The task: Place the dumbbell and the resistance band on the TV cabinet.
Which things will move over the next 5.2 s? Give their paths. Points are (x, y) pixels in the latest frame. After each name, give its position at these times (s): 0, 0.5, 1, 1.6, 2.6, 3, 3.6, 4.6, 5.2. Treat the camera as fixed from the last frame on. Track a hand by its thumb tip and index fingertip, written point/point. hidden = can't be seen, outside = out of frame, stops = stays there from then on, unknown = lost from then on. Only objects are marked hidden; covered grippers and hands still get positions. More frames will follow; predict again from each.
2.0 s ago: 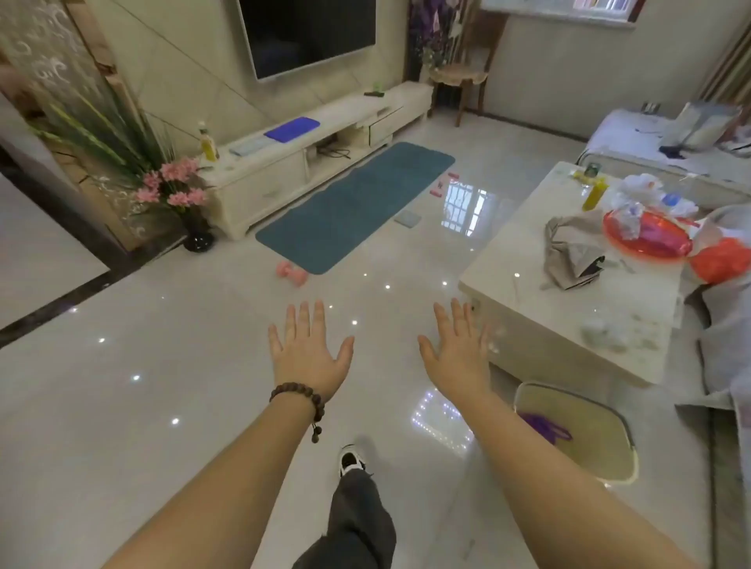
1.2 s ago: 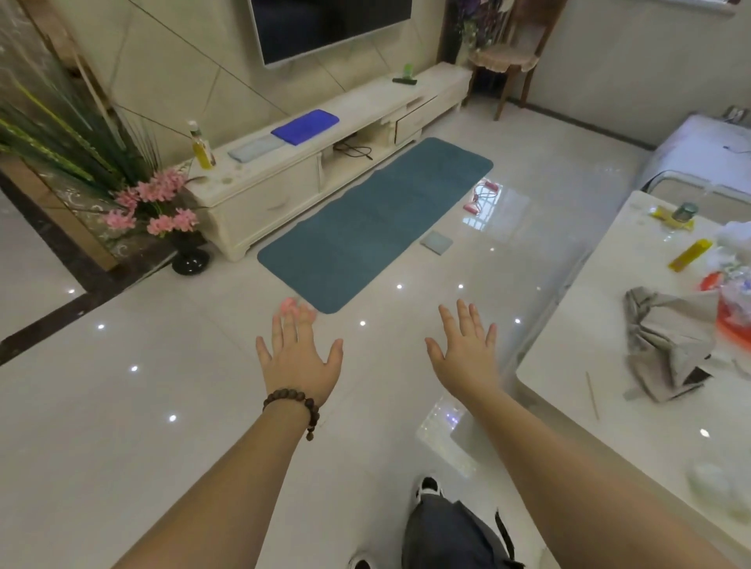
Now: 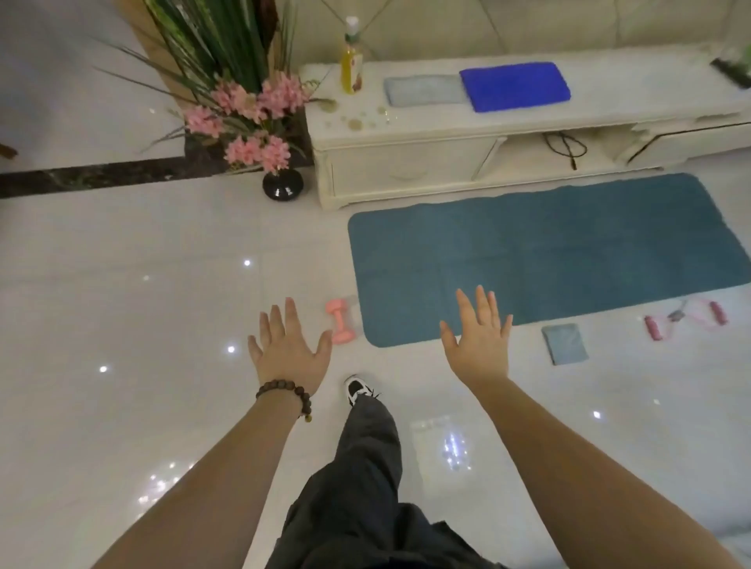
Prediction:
pink dumbbell: (340, 321) (340, 321) (340, 321) (345, 320) (452, 224) (621, 292) outside outside outside
left hand: (323, 327)/(284, 297) (327, 286)/(293, 270) (354, 314)/(330, 310) (350, 322)/(344, 317) (458, 232)/(455, 218) (621, 301)/(629, 285) outside outside outside
right hand: (445, 319)/(463, 290) (412, 263)/(420, 241) (391, 307)/(392, 293) (395, 321)/(392, 305) (531, 246)/(543, 216) (718, 326)/outside outside outside outside

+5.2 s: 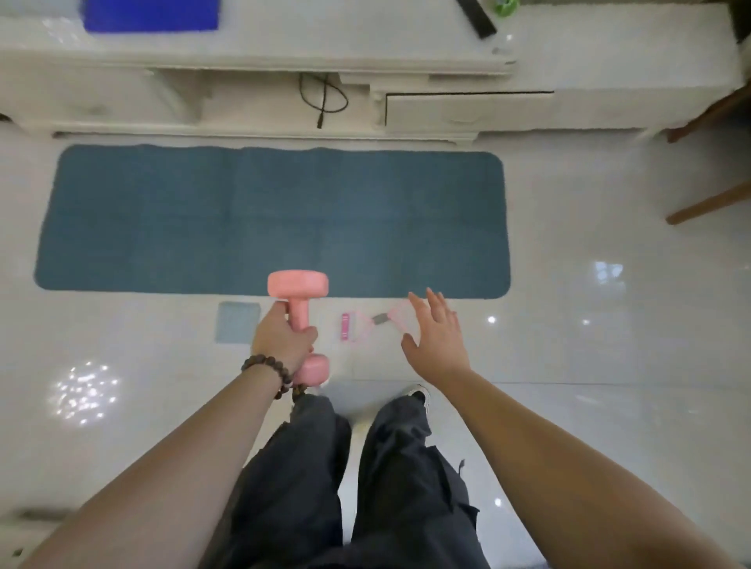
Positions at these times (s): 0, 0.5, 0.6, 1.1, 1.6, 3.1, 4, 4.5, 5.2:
pink dumbbell: (300, 325) (291, 326) (295, 326) (305, 339) (357, 329) (488, 295) (670, 99) outside outside
pink resistance band: (381, 319) (381, 319) (381, 319) (380, 318) (403, 314) (553, 305) (742, 138) outside outside
left hand: (311, 330)/(302, 316) (299, 327)/(291, 320) (302, 326)/(295, 320) (311, 339)/(306, 334) (363, 331)/(359, 323) (494, 300)/(497, 286) (675, 106)/(675, 92) (723, 6)/outside outside
right hand: (409, 330)/(413, 290) (355, 315)/(362, 292) (347, 317)/(355, 297) (341, 327)/(347, 321) (408, 317)/(411, 318) (589, 313)/(595, 310) outside outside outside

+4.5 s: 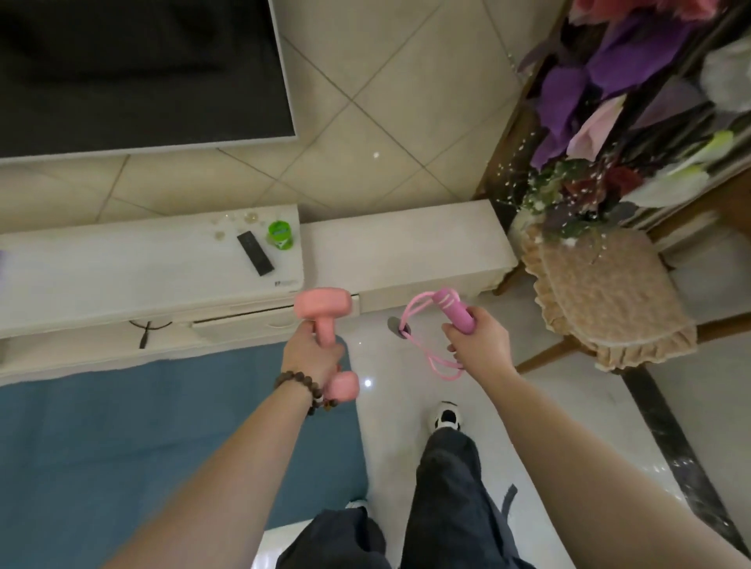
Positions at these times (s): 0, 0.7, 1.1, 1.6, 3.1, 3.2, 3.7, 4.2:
pink dumbbell: (327, 343) (375, 242) (347, 251) (333, 258) stops
pink resistance band: (422, 328) (432, 215) (402, 227) (362, 229) (353, 245) (356, 247) (363, 248) (361, 255)
left hand: (336, 346)/(332, 335) (380, 239)/(376, 234) (353, 248)/(348, 245) (337, 256)/(332, 253) stops
right hand: (451, 326)/(454, 312) (445, 208)/(447, 201) (413, 225)/(414, 220) (372, 232)/(371, 226) (362, 254)/(360, 250) (368, 255)/(362, 251) (364, 282)/(362, 272) (354, 254)/(367, 249)

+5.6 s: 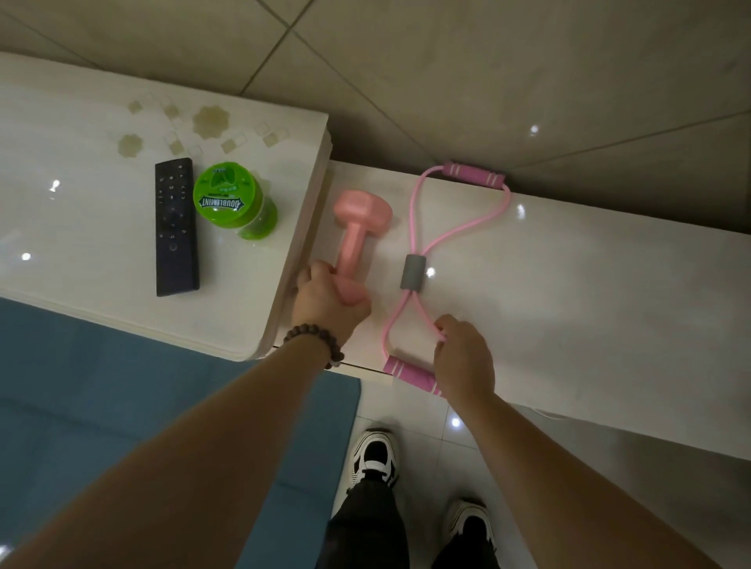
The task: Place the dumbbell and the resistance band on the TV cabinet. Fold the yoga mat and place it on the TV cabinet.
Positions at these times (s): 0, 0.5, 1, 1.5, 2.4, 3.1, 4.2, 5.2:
left hand: (369, 299)/(335, 273) (376, 321)/(315, 278) unknown
right hand: (448, 338)/(438, 325) (466, 358)/(471, 313) unknown

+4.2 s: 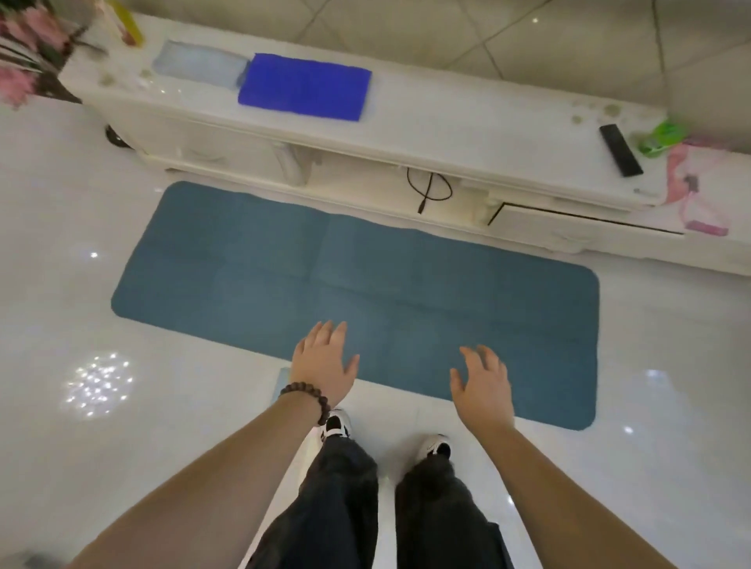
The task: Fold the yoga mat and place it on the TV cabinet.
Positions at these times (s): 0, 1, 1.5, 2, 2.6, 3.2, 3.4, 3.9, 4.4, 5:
teal and green yoga mat: (358, 296) (358, 296) (395, 304) (393, 284) (400, 261) (405, 268) (406, 266) (404, 286) (400, 323) (402, 326)
left hand: (355, 348)/(340, 316) (367, 385)/(376, 352) (370, 358)/(368, 360) (380, 298)/(374, 298) (383, 297)/(385, 276) (387, 297)/(387, 276) (374, 291)/(386, 276) (360, 311)/(377, 296) (382, 357)/(382, 332) (407, 364)/(412, 336)
right hand: (455, 367)/(463, 346) (405, 360)/(408, 339) (388, 370)/(394, 346) (411, 312)/(406, 306) (428, 255)/(424, 237) (416, 302)/(423, 283) (430, 296)/(423, 282) (431, 322)/(420, 306) (419, 367)/(415, 345) (478, 366)/(470, 341)

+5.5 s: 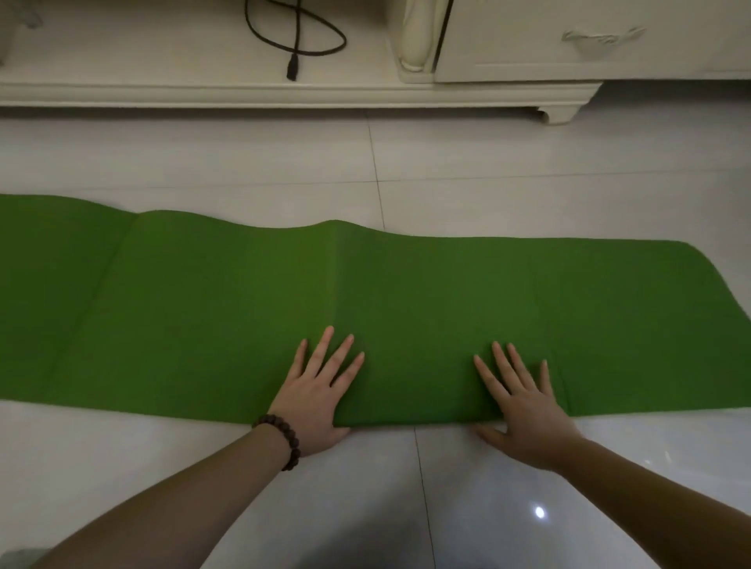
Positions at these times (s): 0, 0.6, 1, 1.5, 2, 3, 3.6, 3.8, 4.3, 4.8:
teal and green yoga mat: (332, 319) (301, 319) (280, 349) (274, 359) (212, 366) (100, 353) (58, 373) (53, 371) outside (75, 374)
left hand: (360, 430)/(358, 356) (92, 384)/(128, 323) (66, 454)/(107, 380) (111, 468)/(104, 395) outside outside outside outside outside outside
right hand: (467, 420)/(479, 351) (251, 421)/(215, 362) (261, 456)/(231, 406) (230, 459)/(231, 413) outside outside outside outside outside outside

